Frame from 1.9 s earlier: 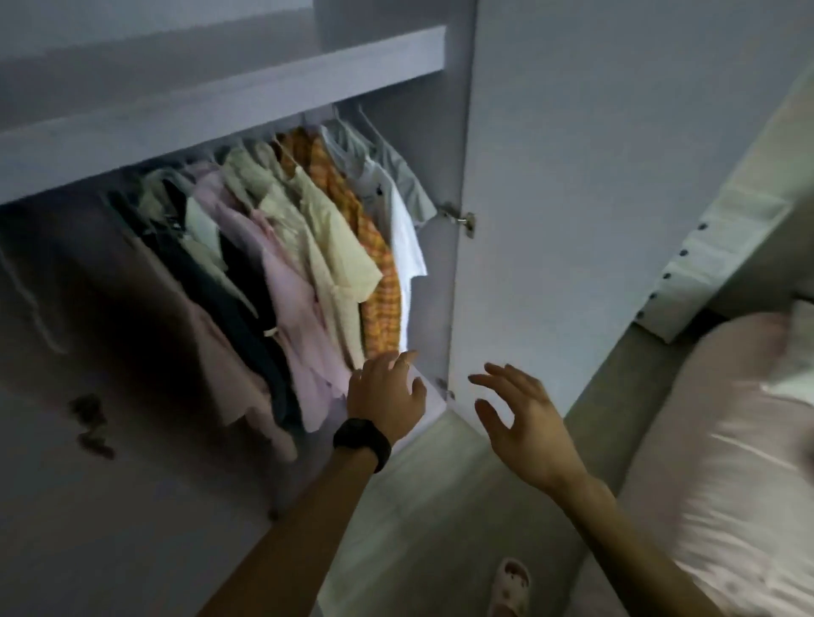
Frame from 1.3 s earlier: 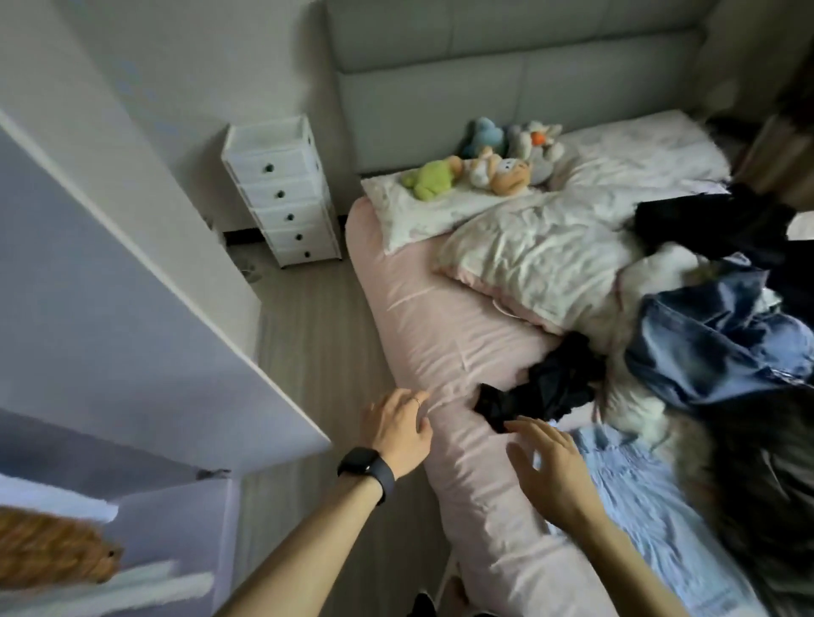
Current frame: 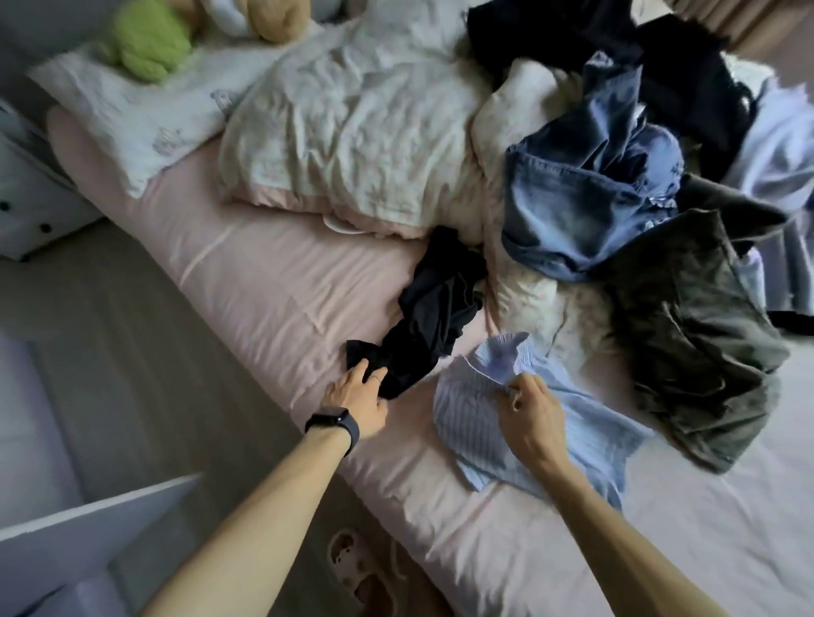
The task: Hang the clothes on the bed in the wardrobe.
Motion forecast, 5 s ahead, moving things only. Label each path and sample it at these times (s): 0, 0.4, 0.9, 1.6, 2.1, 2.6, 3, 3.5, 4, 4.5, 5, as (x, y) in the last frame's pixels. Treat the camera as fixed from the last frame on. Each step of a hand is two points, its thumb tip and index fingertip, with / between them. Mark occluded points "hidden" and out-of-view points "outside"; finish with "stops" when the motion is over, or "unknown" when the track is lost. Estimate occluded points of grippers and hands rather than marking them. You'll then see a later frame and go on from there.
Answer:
light blue striped shorts: (534, 426) (354, 513) hidden hidden hidden hidden hidden hidden hidden hidden hidden
left hand: (383, 398)/(384, 364) (300, 364)/(309, 300) outside outside unknown
right hand: (500, 399)/(507, 398) (436, 418)/(431, 408) unknown

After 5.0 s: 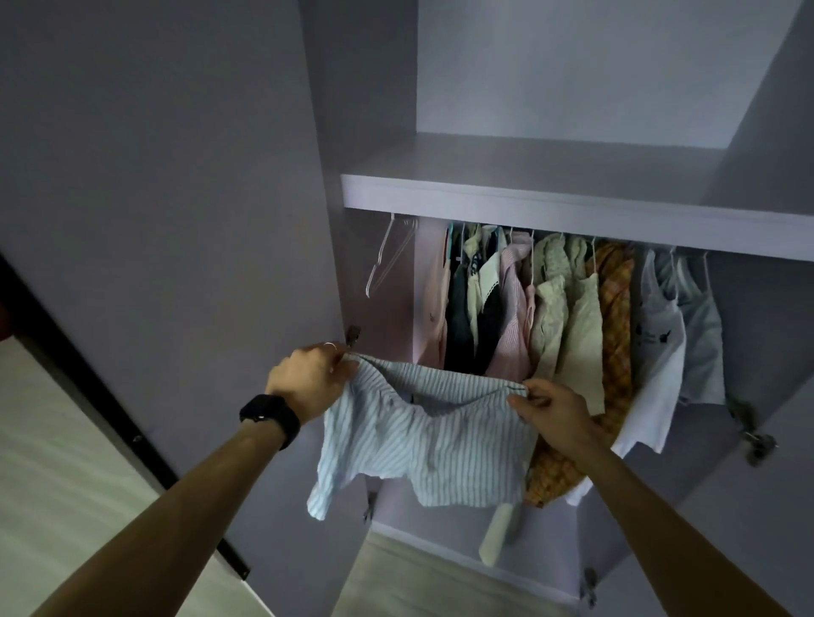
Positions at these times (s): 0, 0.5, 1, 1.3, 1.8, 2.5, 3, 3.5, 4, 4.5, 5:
light blue striped shorts: (426, 435) (353, 407) (316, 393) (310, 397) (308, 400) (310, 393) (339, 475) (378, 524) (395, 517) (427, 520) (424, 465)
white wire hanger: (387, 257) (387, 257) (387, 257) (384, 257) (381, 248) (423, 286) (427, 350) (477, 421) (489, 417) (547, 352) (500, 392)
left hand: (353, 358)/(346, 362) (314, 320)/(312, 305) (288, 306)/(294, 269) (306, 307)/(310, 269) (303, 305)/(306, 267) (294, 315)/(319, 284) (359, 370)/(390, 323) (371, 425)/(405, 404) (379, 439)/(433, 420) (424, 383)/(438, 363) (335, 317)/(344, 314)
right hand: (511, 401)/(517, 403) (441, 342)/(439, 329) (372, 283)/(378, 291) (363, 281)/(362, 291) (369, 268)/(368, 279) (445, 298)/(436, 327) (529, 399)/(515, 425) (503, 487)/(495, 462) (533, 361)/(508, 398) (591, 381)/(583, 389) (519, 383)/(534, 421)

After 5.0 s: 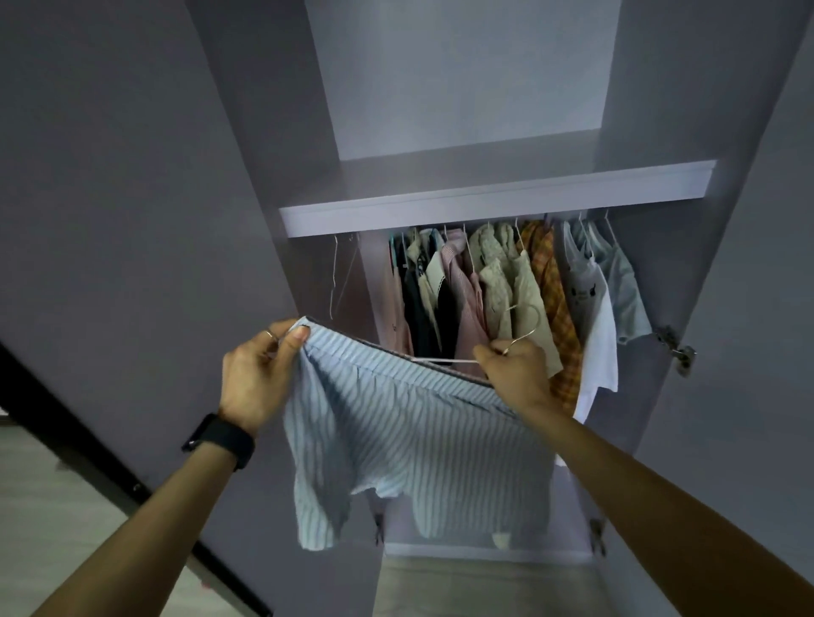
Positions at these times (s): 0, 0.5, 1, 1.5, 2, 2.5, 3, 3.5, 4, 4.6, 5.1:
light blue striped shorts: (413, 439) (443, 460) (402, 473) (415, 480) (480, 433) (440, 414) (339, 385) (347, 365) (361, 331) (343, 300) (343, 300)
white wire hanger: (464, 363) (442, 374) (405, 373) (409, 380) (442, 362) (415, 348) (349, 308) (362, 295) (369, 265) (347, 258) hidden
left hand: (304, 328)/(312, 324) (383, 394)/(388, 391) (378, 350)/(378, 364) (400, 360)/(400, 369) (426, 342)/(421, 347) (380, 347)/(366, 326) (309, 337)/(305, 307) (298, 330)/(296, 297) (299, 330)/(298, 296) (299, 335)/(292, 298) (451, 461)/(451, 429)
right hand: (479, 352)/(498, 378) (429, 331)/(458, 357) (482, 377)/(485, 387) (484, 394)/(490, 401) (487, 395)/(512, 404) (457, 394)/(474, 403) (372, 344)/(374, 353) (367, 314)/(369, 317) (371, 278)/(382, 273) (368, 332)/(380, 320) (520, 513)/(523, 492)

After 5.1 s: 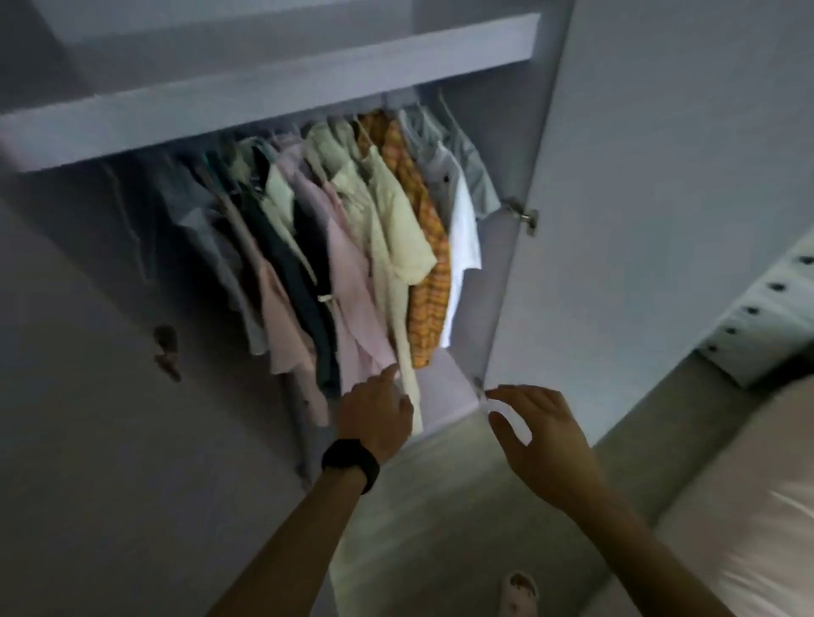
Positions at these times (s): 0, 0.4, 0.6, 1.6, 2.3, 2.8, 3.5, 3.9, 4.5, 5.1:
black short-sleeved top: hidden outside outside outside outside outside (601, 417) (523, 378) (495, 315) (442, 359)
left hand: (397, 390)/(384, 359) (704, 531)/(716, 497) outside outside outside outside (671, 331)/(656, 331) (540, 323)/(542, 263) (471, 240)/(465, 220) (419, 274)/(395, 264)
right hand: (483, 410)/(479, 390) outside outside outside outside outside (684, 421)/(690, 400) (563, 313)/(568, 284) (547, 312)/(566, 312) (444, 247)/(455, 229)

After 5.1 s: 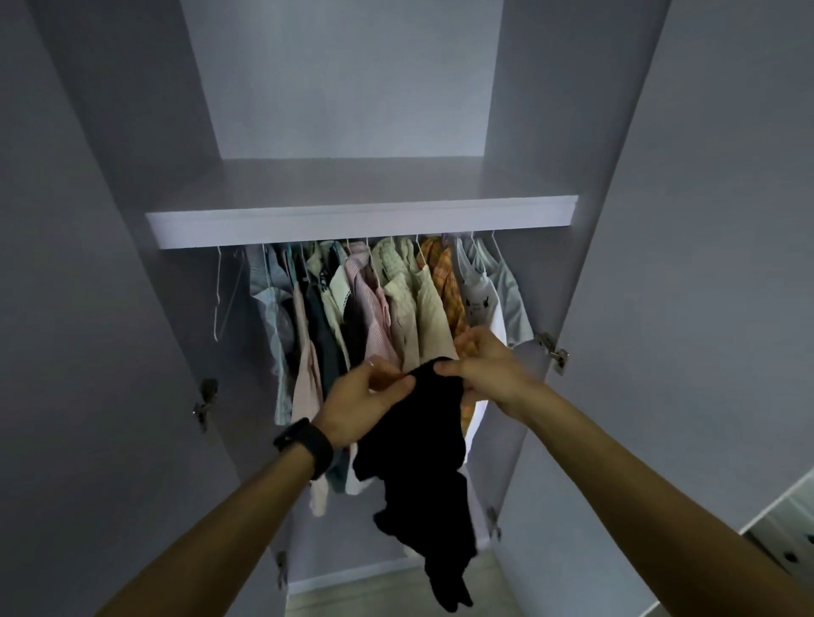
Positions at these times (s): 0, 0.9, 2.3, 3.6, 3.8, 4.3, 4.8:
black short-sleeved top: (420, 471) (360, 408) (355, 450) (257, 482) (205, 465) (201, 425) (188, 436)
white wire hanger: (226, 295) (226, 295) (226, 295) (226, 295) (226, 295) (227, 283) (235, 269)
left hand: (410, 386)/(393, 372) (358, 313)/(354, 303) (274, 435)/(258, 416) (221, 371)/(213, 354) (167, 361)/(166, 342) (142, 356)/(135, 339) (133, 371)/(128, 362)
right hand: (437, 366)/(451, 351) (472, 364)/(477, 361) (389, 356)/(371, 345) (279, 355)/(273, 348) (248, 323)/(252, 313) (208, 320)/(218, 322) (224, 282)/(229, 292)

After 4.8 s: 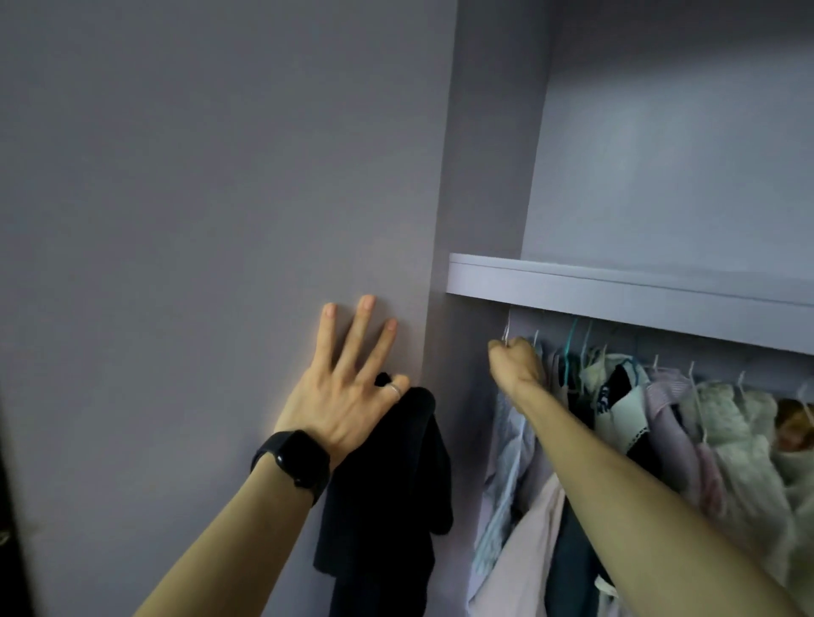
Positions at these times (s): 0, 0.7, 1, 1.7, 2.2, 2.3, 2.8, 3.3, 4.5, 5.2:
black short-sleeved top: (385, 502) (424, 610) outside outside outside outside outside outside outside outside
white wire hanger: (507, 337) (643, 479) (671, 486) outside outside outside outside outside outside (718, 525)
left hand: (376, 387)/(376, 377) (442, 447)/(433, 430) (578, 611)/(563, 556) outside outside outside outside (640, 475)/(655, 491) (716, 462)/(692, 476) (798, 491)/(699, 489)
right hand: (491, 345)/(491, 359) (766, 538)/(778, 599) outside outside outside outside outside outside (808, 473)/outside outside

